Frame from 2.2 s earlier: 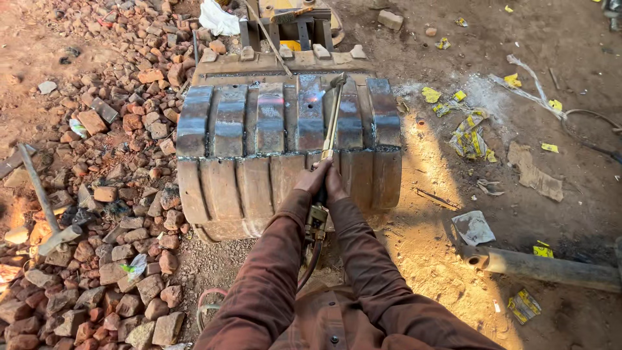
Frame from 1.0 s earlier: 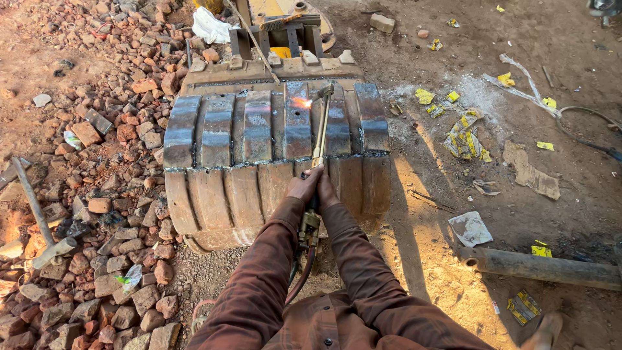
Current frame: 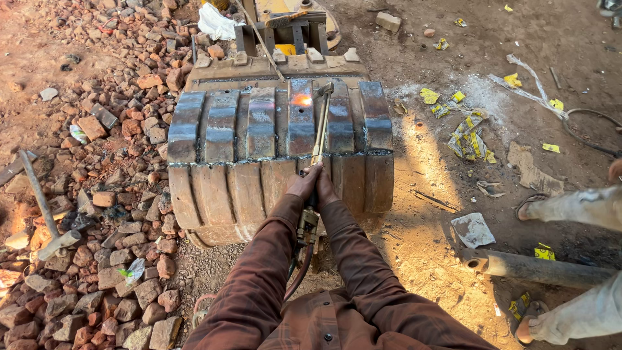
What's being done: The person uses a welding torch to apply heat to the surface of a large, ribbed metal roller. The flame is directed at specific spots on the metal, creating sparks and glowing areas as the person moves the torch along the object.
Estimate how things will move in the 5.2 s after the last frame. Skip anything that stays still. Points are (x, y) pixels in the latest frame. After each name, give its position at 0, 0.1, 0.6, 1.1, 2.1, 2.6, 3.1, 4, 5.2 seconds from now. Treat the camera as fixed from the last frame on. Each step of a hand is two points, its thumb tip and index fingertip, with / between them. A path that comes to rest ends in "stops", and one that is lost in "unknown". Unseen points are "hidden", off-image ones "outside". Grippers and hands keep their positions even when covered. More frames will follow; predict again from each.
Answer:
brass gas torch with hoses: (316, 161) (314, 162) (307, 161) (299, 160) (303, 160) (311, 162) (317, 162) (311, 164) (303, 165)
left hand: (326, 156)/(308, 180) (324, 155)/(308, 180) (316, 154)/(298, 176) (308, 154)/(294, 176) (309, 153)/(297, 181) (317, 155)/(301, 180) (323, 157)/(308, 183) (317, 158)/(304, 185) (308, 159)/(295, 183)
right hand: (307, 159)/(300, 165) (304, 160)/(297, 165) (298, 160)/(291, 166) (289, 159)/(281, 168) (295, 158)/(284, 164) (305, 158)/(291, 164) (309, 159)/(297, 166) (306, 161)/(294, 169) (296, 164)/(285, 171)

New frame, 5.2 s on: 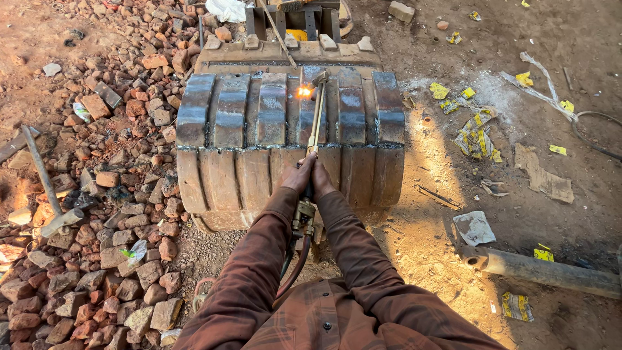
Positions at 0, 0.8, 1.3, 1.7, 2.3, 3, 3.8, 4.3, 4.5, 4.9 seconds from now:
brass gas torch with hoses: (312, 152) (323, 152) (327, 152) (326, 152) (319, 153) (314, 152) (309, 153) (313, 153) (315, 154) (319, 153)
left hand: (319, 146)/(302, 169) (328, 148)/(311, 175) (333, 146)/(313, 170) (334, 148)/(315, 174) (326, 147)/(309, 173) (321, 148)/(304, 172) (315, 148)/(302, 172) (319, 148)/(305, 173) (321, 149)/(303, 173) (324, 150)/(311, 177)
right hand: (306, 150)/(293, 156) (317, 150)/(304, 156) (324, 147)/(307, 155) (320, 149)/(308, 155) (314, 150)/(301, 155) (304, 153)/(296, 160) (301, 150)/(291, 157) (307, 152)/(298, 159) (307, 153)/(299, 160) (311, 153)/(303, 160)

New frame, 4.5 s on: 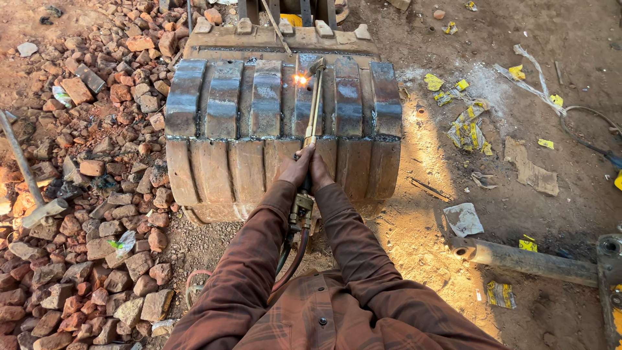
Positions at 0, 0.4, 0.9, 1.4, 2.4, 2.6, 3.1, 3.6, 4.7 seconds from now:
brass gas torch with hoses: (309, 143) (314, 143) (318, 144) (319, 144) (322, 146) (319, 145) (312, 145) (305, 142) (303, 142)
left hand: (316, 138)/(297, 162) (319, 139)/(305, 167) (326, 138)/(307, 164) (326, 138)/(310, 165) (326, 141)/(313, 170) (324, 140)/(308, 167) (319, 140)/(301, 163) (311, 138)/(297, 165) (307, 137)/(293, 165)
right hand: (302, 142)/(293, 150) (306, 143)/(297, 149) (313, 140)/(300, 148) (315, 139)/(301, 148) (317, 141)/(302, 149) (312, 142)/(300, 149) (302, 145)/(294, 150) (300, 139)/(287, 147) (297, 139)/(285, 148)

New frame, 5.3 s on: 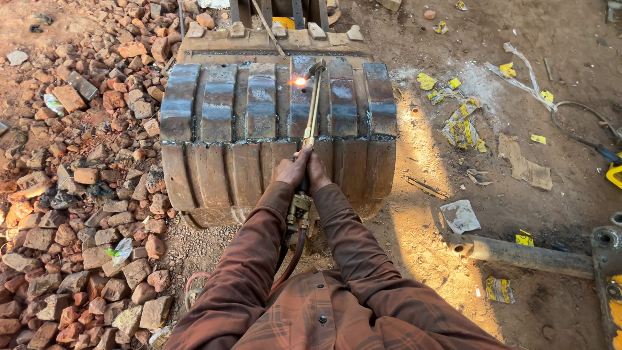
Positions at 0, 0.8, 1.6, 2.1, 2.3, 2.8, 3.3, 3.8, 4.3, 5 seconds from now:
left hand: (313, 140)/(296, 164) (319, 141)/(304, 167) (324, 140)/(311, 168) (324, 139)/(306, 165) (323, 139)/(307, 167) (318, 139)/(301, 166) stops
right hand: (302, 143)/(290, 150) (309, 141)/(297, 149) (311, 143)/(300, 150) (314, 141)/(300, 149) (315, 140)/(299, 149) (307, 141)/(294, 149) (299, 143)/(289, 150) (296, 141)/(284, 149) (295, 139)/(282, 148) (300, 141)/(289, 148)

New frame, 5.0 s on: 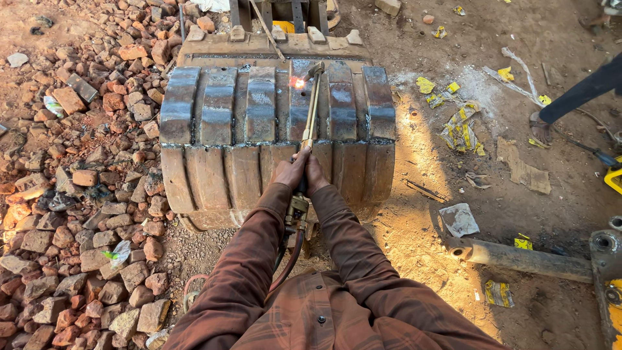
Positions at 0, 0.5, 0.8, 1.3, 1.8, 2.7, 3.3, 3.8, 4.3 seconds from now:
right hand: (300, 143)/(289, 150) (305, 144)/(293, 151) (315, 143)/(297, 150) (310, 146)/(297, 153) (311, 143)/(298, 151) (306, 143)/(294, 150) (300, 142)/(288, 150) (297, 144)/(285, 151) (295, 141)/(282, 150)

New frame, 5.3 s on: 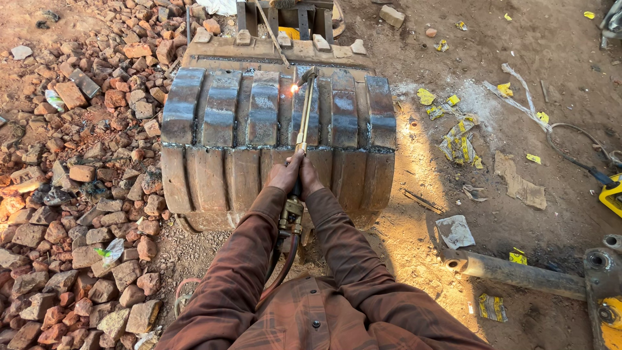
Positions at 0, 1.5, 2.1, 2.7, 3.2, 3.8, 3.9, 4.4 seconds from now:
brass gas torch with hoses: (300, 149) (307, 152) (310, 151) (312, 152) (316, 155) stops
left hand: (304, 144)/(294, 172) (313, 150)/(292, 173) (314, 150)/(299, 175) (315, 150)/(298, 175) (321, 153)/(303, 177) (325, 152)/(310, 176) stops
right hand: (295, 148)/(283, 156) (297, 152)/(290, 158) (299, 152)/(291, 156) (307, 149)/(294, 156) (312, 153)/(299, 159) stops

